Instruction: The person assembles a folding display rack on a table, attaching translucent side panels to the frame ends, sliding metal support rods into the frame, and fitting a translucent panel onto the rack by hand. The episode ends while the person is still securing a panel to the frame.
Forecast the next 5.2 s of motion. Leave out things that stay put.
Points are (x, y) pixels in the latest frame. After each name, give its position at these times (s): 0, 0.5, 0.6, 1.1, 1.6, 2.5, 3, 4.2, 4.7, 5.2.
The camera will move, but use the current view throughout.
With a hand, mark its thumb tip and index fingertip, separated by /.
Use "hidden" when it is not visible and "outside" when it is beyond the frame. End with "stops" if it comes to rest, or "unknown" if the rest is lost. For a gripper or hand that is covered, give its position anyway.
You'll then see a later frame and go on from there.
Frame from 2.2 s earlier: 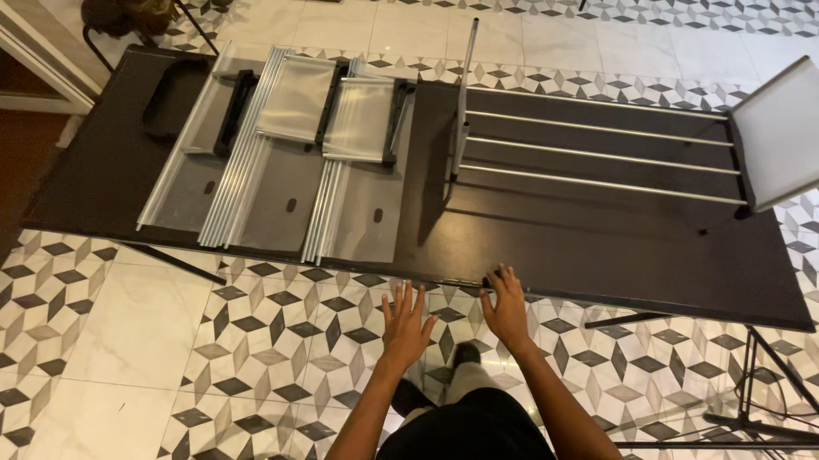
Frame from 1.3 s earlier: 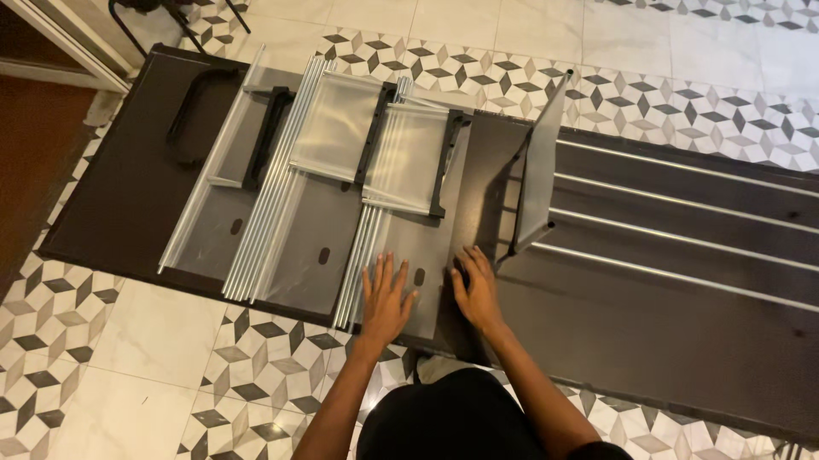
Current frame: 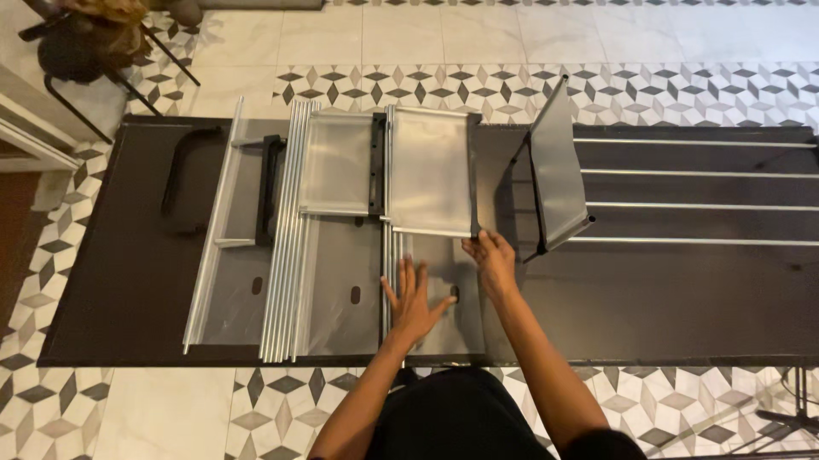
translucent side panel with black bracket: (433, 171) (410, 193) (419, 195) (424, 210) (443, 216) (444, 241) (444, 242) (456, 270) (443, 236) (442, 234)
left hand: (452, 300)/(421, 262) (394, 257)/(400, 244) (378, 260)/(386, 246) (361, 237)/(362, 227) (361, 246)/(360, 225) (368, 253)/(376, 256) (373, 256)/(373, 249) (383, 268)/(389, 267) (371, 261)/(373, 252) (363, 256)/(372, 258)
right hand: (483, 233)/(478, 232) (488, 261)/(479, 250) (520, 237)/(516, 218) (529, 232)/(524, 220) (532, 242)/(523, 233) (523, 251)/(517, 247) (510, 254)/(511, 249) (519, 223)/(521, 215) (538, 253)/(516, 254) (534, 246)/(520, 253)

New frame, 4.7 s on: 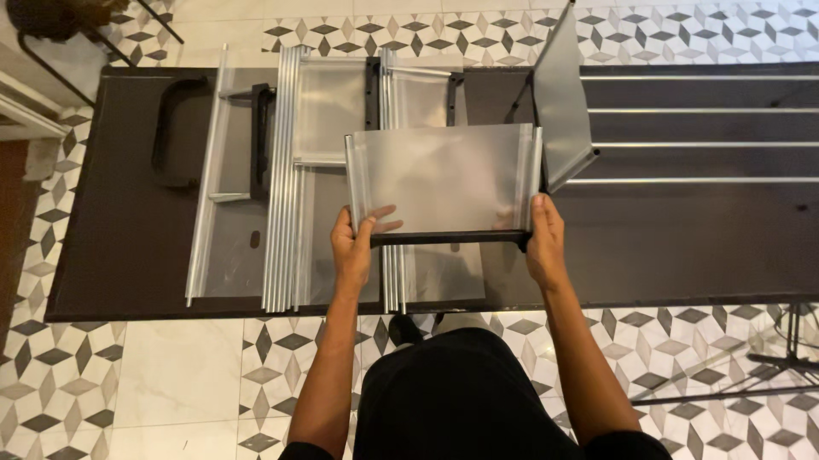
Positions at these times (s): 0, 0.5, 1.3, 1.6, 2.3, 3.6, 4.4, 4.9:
translucent side panel with black bracket: (444, 183) (443, 180) (460, 133) (452, 144) (542, 145) (690, 35) (672, 43) (649, 46)
left hand: (370, 215)/(373, 207) (362, 208)/(371, 211) (425, 188)/(450, 180) (438, 183)/(438, 162) (491, 182)/(507, 174) (570, 188)/(550, 156) (568, 167)/(555, 125) (576, 174)/(578, 140)
right hand: (540, 201)/(518, 203) (536, 194)/(522, 203) (488, 223)/(485, 195) (452, 251)/(450, 239) (505, 266)/(506, 256) (631, 150)/(622, 138) (609, 142)/(611, 126) (603, 143)/(606, 125)

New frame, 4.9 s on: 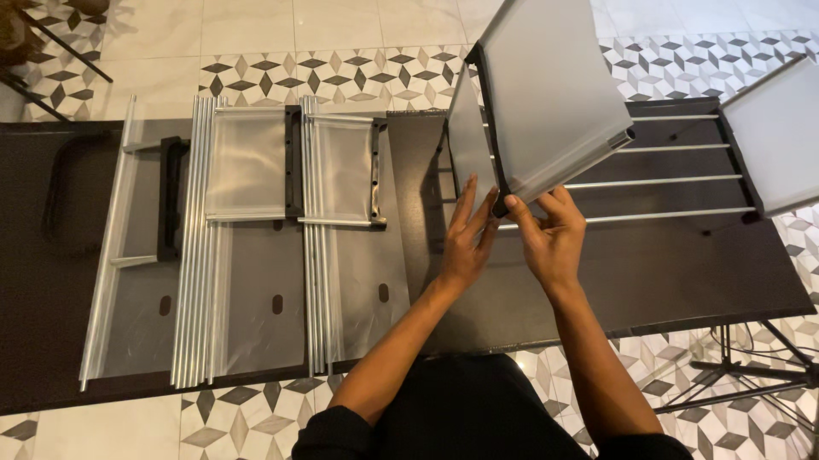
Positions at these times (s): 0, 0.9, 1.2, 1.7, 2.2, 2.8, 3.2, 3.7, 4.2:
translucent side panel with black bracket: (548, 102) (523, 103) (523, 101) (520, 96) (522, 100) (551, 141) (577, 172) (603, 193) (605, 199)
left hand: (497, 219)/(494, 188) (493, 220)/(493, 191) (495, 220)/(491, 189) (476, 218)/(467, 179) (440, 116)/(441, 95) (477, 73)/(487, 72) (483, 107)/(494, 101) (493, 143)/(508, 138) (488, 148)/(503, 145)
right hand: (511, 196)/(512, 178) (497, 198)/(500, 181) (495, 199)/(499, 181) (523, 206)/(530, 179) (436, 160)/(430, 133) (452, 137)/(461, 109) (474, 169)/(480, 145) (491, 190)/(509, 160) (494, 177)/(507, 151)

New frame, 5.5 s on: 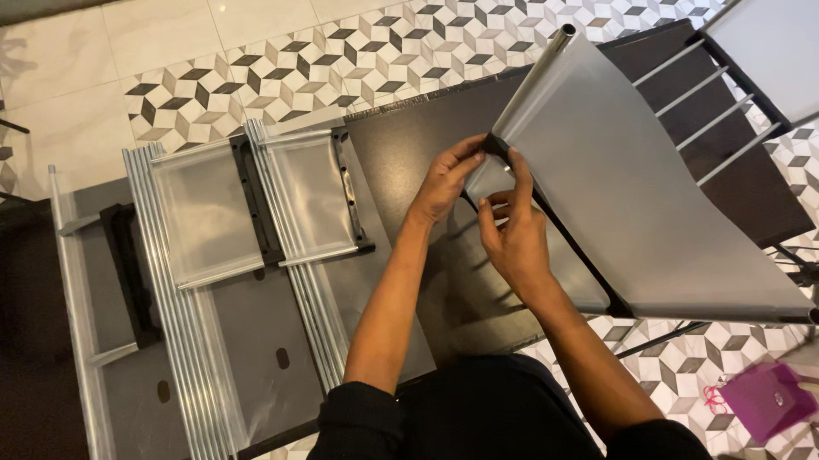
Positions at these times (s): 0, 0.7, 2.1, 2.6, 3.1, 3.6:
translucent side panel with black bracket: (617, 192) (609, 198) (593, 195) (585, 203) (582, 206) (581, 195)
left hand: (479, 156)/(490, 139) (484, 131)/(503, 136) (476, 134)/(494, 135) (472, 166)/(478, 146) (481, 168)/(487, 153) (489, 180)/(468, 149)
right hand: (483, 202)/(519, 151) (478, 209)/(516, 155) (468, 212)/(511, 150) (475, 223)/(499, 169) (473, 228)/(501, 173) (483, 260)/(508, 208)

